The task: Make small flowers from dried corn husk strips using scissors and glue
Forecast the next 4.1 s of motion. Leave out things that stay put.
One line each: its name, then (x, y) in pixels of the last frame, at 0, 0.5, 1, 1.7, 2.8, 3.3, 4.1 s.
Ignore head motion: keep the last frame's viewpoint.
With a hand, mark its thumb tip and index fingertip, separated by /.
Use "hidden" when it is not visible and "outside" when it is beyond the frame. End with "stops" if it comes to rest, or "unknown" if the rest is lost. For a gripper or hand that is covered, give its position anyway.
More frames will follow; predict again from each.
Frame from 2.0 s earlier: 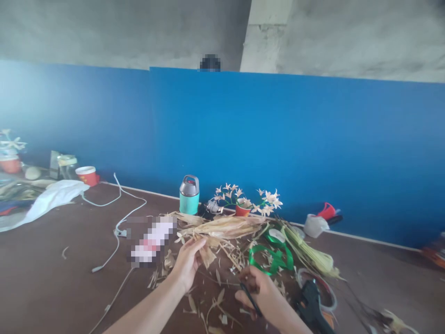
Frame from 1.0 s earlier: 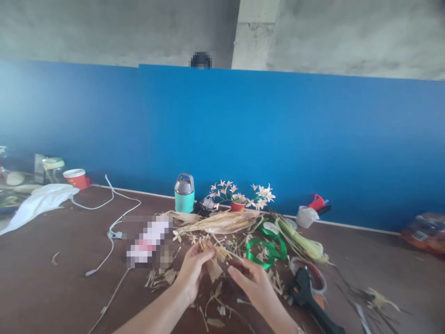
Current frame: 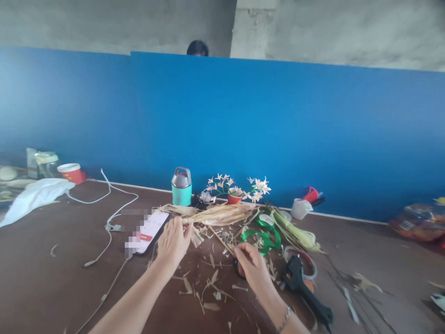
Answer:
black-handled scissors: (238, 265) (237, 261) (237, 257) hidden (256, 260) stops
thin wooden stick: (224, 243) (223, 248) (222, 243) (219, 236) (212, 236) (212, 238) (219, 234)
small corn husk petal: hidden hidden hidden hidden (209, 236) (209, 238) (215, 243)
left hand: (190, 224)/(186, 225) (220, 261)/(226, 261) (210, 240)/(211, 243) (208, 234)/(208, 238) (212, 238)/(213, 237) (212, 240)/(214, 245) (212, 248)/(216, 253)
right hand: (235, 247)/(236, 257) (232, 258)/(229, 263) (241, 262)/(237, 253) (237, 243)/(232, 243) (217, 245)/(209, 235) (217, 248)/(211, 234) (220, 246)/(219, 250)

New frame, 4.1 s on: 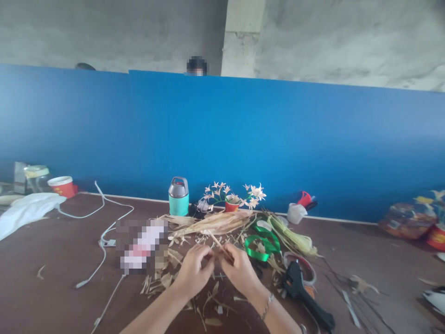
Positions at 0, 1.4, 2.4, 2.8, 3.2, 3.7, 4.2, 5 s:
thin wooden stick: (218, 243) (210, 249) (211, 251) (212, 247) (211, 249) (211, 248) (212, 251) (224, 236)
small corn husk petal: (215, 253) (210, 250) (206, 249) (210, 248) (209, 249) (207, 245) (208, 248) (214, 247)
left hand: (212, 259)/(215, 263) (212, 251)/(214, 254) (209, 250)/(211, 255) (213, 250)/(216, 253) (212, 251)/(210, 260) (209, 249)/(206, 261) (211, 249)/(210, 257) (215, 250)/(212, 263)
right hand: (219, 256)/(219, 260) (218, 258)/(210, 246) (220, 260)/(214, 240) (219, 256)/(211, 245) (218, 261)/(211, 246) (228, 268)/(208, 245) (218, 256)/(213, 242) (223, 247)/(222, 243)

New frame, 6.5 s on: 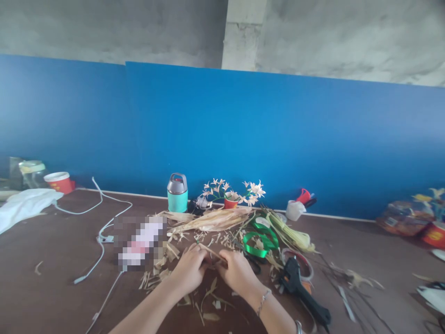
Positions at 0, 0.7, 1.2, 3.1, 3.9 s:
thin wooden stick: (211, 252) (209, 256) (217, 309) (215, 238) (208, 241)
small corn husk petal: (211, 261) (208, 248) (206, 240) hidden hidden
small corn husk petal: hidden hidden hidden (211, 248) (204, 240)
left hand: (205, 263)/(211, 265) (205, 263)/(214, 258) (201, 247)/(208, 246) (208, 251)/(210, 254) (205, 243)/(204, 251)
right hand: (219, 264)/(219, 268) (215, 266)/(214, 271) outside (220, 253)/(212, 247) (214, 255)/(203, 239)

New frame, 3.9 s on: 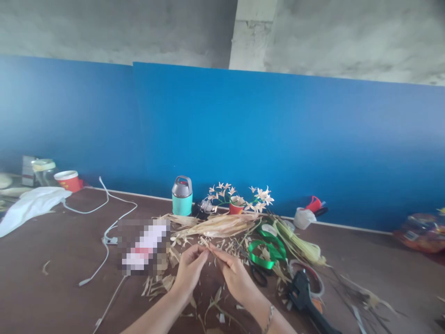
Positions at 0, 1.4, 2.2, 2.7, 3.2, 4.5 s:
thin wooden stick: (212, 249) (210, 246) (211, 246) (221, 242) (229, 240) hidden
left hand: (209, 251)/(208, 259) (209, 250)/(208, 261) (209, 250)/(207, 261) (213, 258)/(215, 264) (216, 280)/(228, 284) (191, 252)/(196, 251)
right hand: (218, 263)/(207, 246) (229, 274)/(210, 243) (229, 271)/(211, 243) (224, 257)/(222, 258) (233, 250)/(230, 257) unknown

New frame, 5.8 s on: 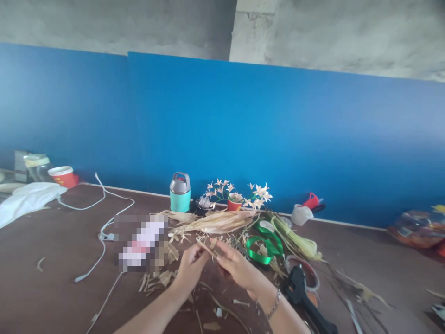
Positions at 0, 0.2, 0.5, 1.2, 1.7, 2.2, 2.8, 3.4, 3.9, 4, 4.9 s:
thin wooden stick: (209, 250) (209, 248) (209, 246) (209, 247) (226, 235) (210, 245) (210, 245) (221, 233) (228, 230) (228, 231) (199, 305)
small corn husk petal: (211, 246) (209, 248) (207, 245) (208, 247) (210, 243) (209, 246) (207, 245) (214, 247) (203, 236) (202, 235) hidden
left hand: (212, 249)/(214, 254) (211, 249)/(211, 257) (210, 247)/(208, 258) (210, 248)/(209, 256) (209, 246)/(207, 256) (210, 248)/(213, 251) (208, 250)/(209, 258) (214, 251)/(213, 262) (198, 238)/(202, 233) (197, 237)/(201, 233) (184, 233)/(190, 229)
right hand: (217, 257)/(211, 242) (221, 256)/(208, 246) (226, 265)/(207, 243) (219, 257)/(208, 244) (229, 248)/(221, 231) (215, 253)/(209, 242) (224, 264)/(207, 243) (225, 244)/(222, 241) (233, 242)/(229, 236) (231, 243)/(228, 243) (201, 310)/(194, 314)

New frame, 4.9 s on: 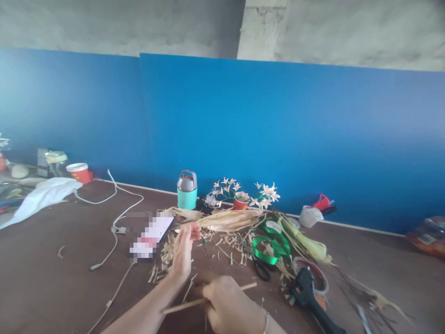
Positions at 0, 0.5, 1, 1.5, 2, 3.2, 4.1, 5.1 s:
thin wooden stick: (205, 300) (222, 241) (235, 232) (232, 231) (216, 242) (213, 243) (214, 242) (238, 230)
small corn husk petal: hidden (221, 250) (220, 244) (221, 243) (212, 241) (208, 241) (210, 241) hidden
left hand: (191, 229)/(197, 226) (219, 253)/(223, 254) (216, 246)/(216, 252) (219, 247)/(218, 255) (213, 244)/(213, 251) (211, 244)/(210, 253) (213, 243)/(212, 251) (224, 271)/(225, 274)
right hand: (207, 304)/(200, 308) (230, 259)/(222, 253) (229, 249)/(225, 242) (227, 244)/(224, 235) (226, 259)/(211, 239) (230, 266)/(211, 240) (224, 259)/(211, 241) (241, 241)/(235, 239)

